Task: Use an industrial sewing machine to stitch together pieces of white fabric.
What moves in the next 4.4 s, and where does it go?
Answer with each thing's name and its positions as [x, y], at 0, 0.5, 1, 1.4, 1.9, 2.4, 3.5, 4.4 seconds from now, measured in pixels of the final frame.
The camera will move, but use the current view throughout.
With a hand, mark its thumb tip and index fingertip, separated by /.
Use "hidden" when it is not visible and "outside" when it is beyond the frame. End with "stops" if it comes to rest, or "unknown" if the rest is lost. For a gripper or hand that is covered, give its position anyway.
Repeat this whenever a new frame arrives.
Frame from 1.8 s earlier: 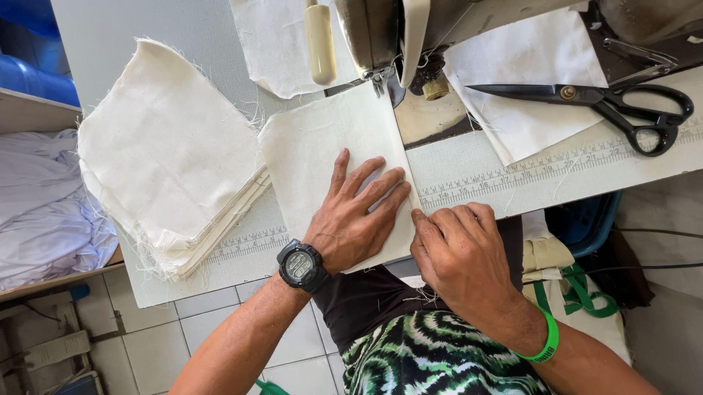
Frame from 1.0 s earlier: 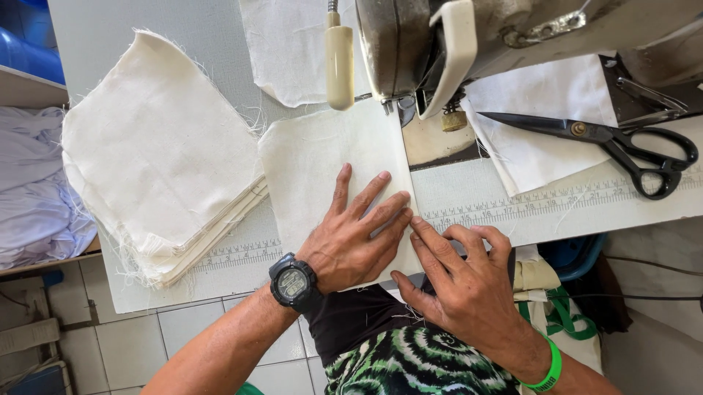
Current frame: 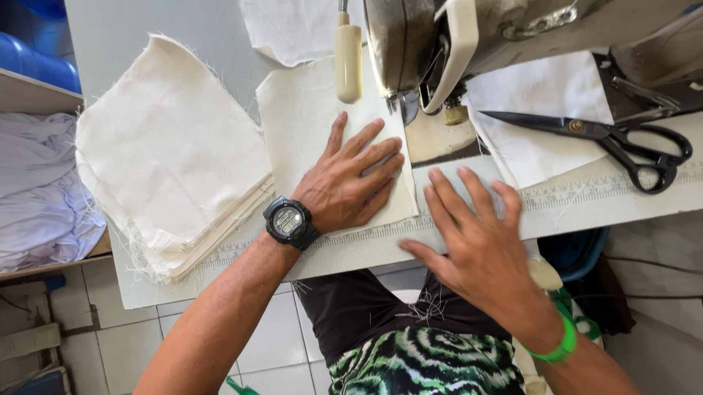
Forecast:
left hand: [392, 176]/[401, 160] [393, 170]/[402, 153] [393, 178]/[411, 154] [392, 179]/[416, 158] [396, 183]/[412, 171] [396, 186]/[411, 177] [398, 224]/[412, 201] [399, 228]/[419, 199]
right hand: [402, 245]/[425, 194] [430, 247]/[451, 218] [411, 200]/[422, 194] [420, 200]/[426, 198] [413, 202]/[414, 201] [413, 204]/[417, 200] [435, 213]/[415, 202] [445, 214]/[428, 200]

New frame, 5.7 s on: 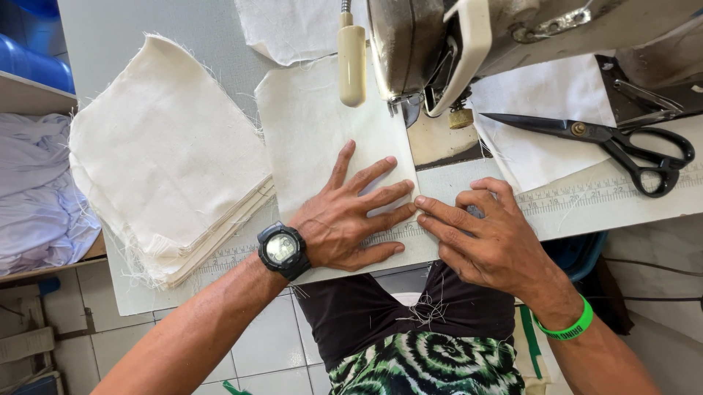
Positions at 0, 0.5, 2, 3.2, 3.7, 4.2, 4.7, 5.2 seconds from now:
white fabric piece: [335, 137] [335, 134] [320, 90] [317, 62] [302, 43] [297, 37] [307, 45] [307, 48]
left hand: [397, 248]/[418, 210] [403, 242]/[417, 202] [401, 199]/[401, 155] [401, 175]/[401, 131] [397, 153]/[385, 115] [352, 105]/[351, 104] [357, 111]/[352, 108] [334, 79]/[337, 62]
right hand: [437, 233]/[414, 220] [432, 227]/[421, 211] [419, 176]/[410, 153] [417, 168]/[406, 130] [410, 163]/[409, 128] [418, 153]/[417, 141] [424, 157]/[423, 151] [427, 188]/[425, 174]

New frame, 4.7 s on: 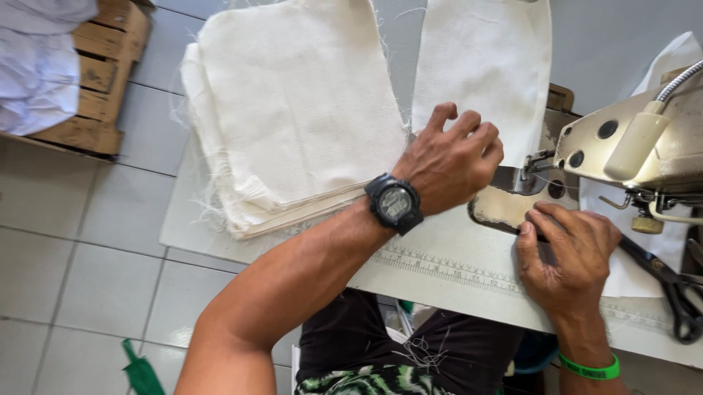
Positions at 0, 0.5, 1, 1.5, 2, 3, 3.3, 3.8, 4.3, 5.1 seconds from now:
white fabric piece: [483, 75] [458, 71] [472, 93] [463, 136] [458, 132] [473, 77] [468, 68] stops
left hand: [490, 152]/[488, 147] [479, 114]/[491, 102] [527, 63]/[531, 71] [519, 102]/[514, 98] [524, 87]/[504, 104] [540, 80]/[539, 53] [473, 66]/[483, 21] [343, 194]/[332, 148] [416, 148]/[396, 124] [407, 128]/[394, 114]
right hand: [532, 221]/[533, 215] [523, 248]/[531, 236] [534, 245]/[541, 236] [534, 243]/[542, 234] [535, 244]/[542, 236] [536, 244]/[543, 236] [525, 239]/[532, 230] [513, 245]/[520, 235] [526, 249]/[534, 242] [599, 256]/[623, 245]

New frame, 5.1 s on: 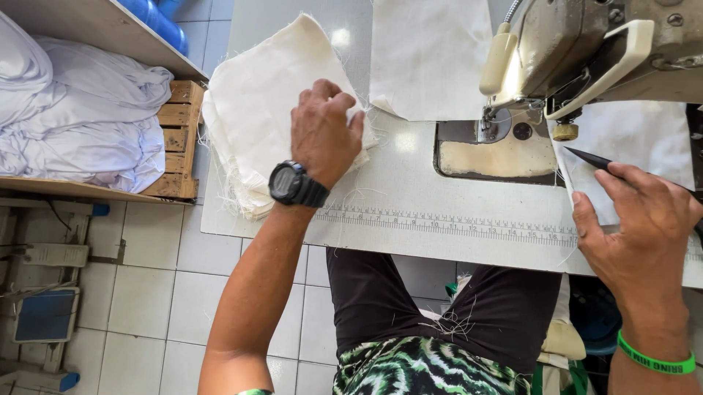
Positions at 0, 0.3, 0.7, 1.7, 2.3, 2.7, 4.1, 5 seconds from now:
white fabric piece: [280, 101] [280, 101] [280, 101] [305, 102] [246, 102] [201, 206] [467, 186] [469, 193]
left hand: [362, 116]/[351, 108] [368, 109]/[359, 108] [330, 96]/[328, 77] [295, 28]/[285, 8] [143, 15]/[142, 12] outside/[47, 175] [298, 223]/[295, 223] [176, 216]/[173, 202]
right hand: [582, 193]/[603, 175] [587, 179]/[603, 155] [588, 172]/[600, 154] [510, 201]/[519, 187] [514, 200]/[523, 188] [499, 223]/[511, 194] [564, 174]/[545, 128] [538, 167]/[532, 145]

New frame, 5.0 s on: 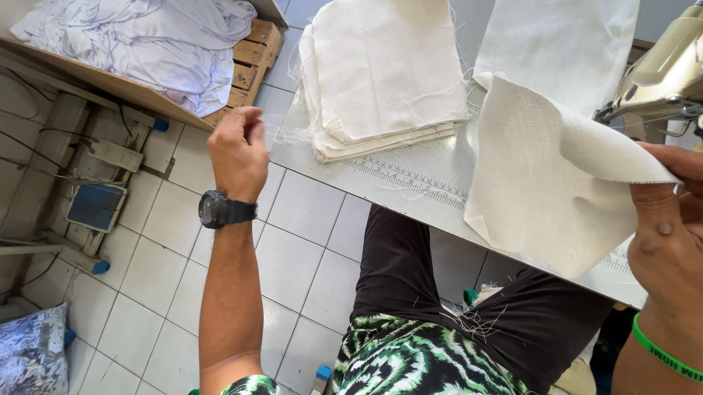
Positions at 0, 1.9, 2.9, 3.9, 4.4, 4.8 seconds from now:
white fabric piece: [555, 176] [646, 273] [650, 302] [683, 322] [579, 253] [564, 217]
left hand: [258, 128]/[260, 114] [325, 191]/[314, 171] [496, 163]/[499, 106] [658, 260]/outside [622, 160]/[623, 158] [601, 122]/[575, 134]
right hand: [641, 166]/[641, 145] outside outside outside/[693, 246] [652, 239]/[648, 229] [635, 240]/[641, 212]

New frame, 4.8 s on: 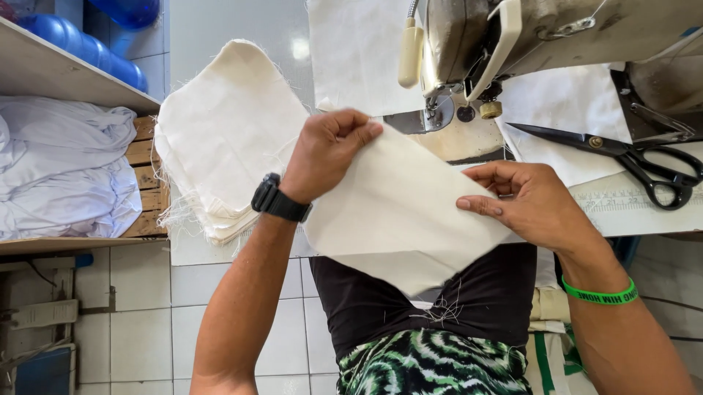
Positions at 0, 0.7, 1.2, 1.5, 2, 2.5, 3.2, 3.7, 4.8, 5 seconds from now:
left hand: [379, 126]/[369, 142] [378, 127]/[381, 133] [373, 134]/[382, 131] [372, 133]/[390, 134] [386, 156]/[391, 142] [389, 154]/[390, 134] [381, 153]/[391, 143] [366, 147]/[385, 149] [383, 148]/[389, 127] [380, 152]/[394, 145]
right hand: [460, 203]/[460, 175] [457, 197]/[458, 171] [455, 189]/[459, 170] [460, 199]/[463, 180] [442, 201]/[451, 192] [440, 201]/[446, 189] [448, 194]/[449, 178] [456, 194]/[460, 187] [448, 197]/[456, 177] [449, 199]/[457, 179]

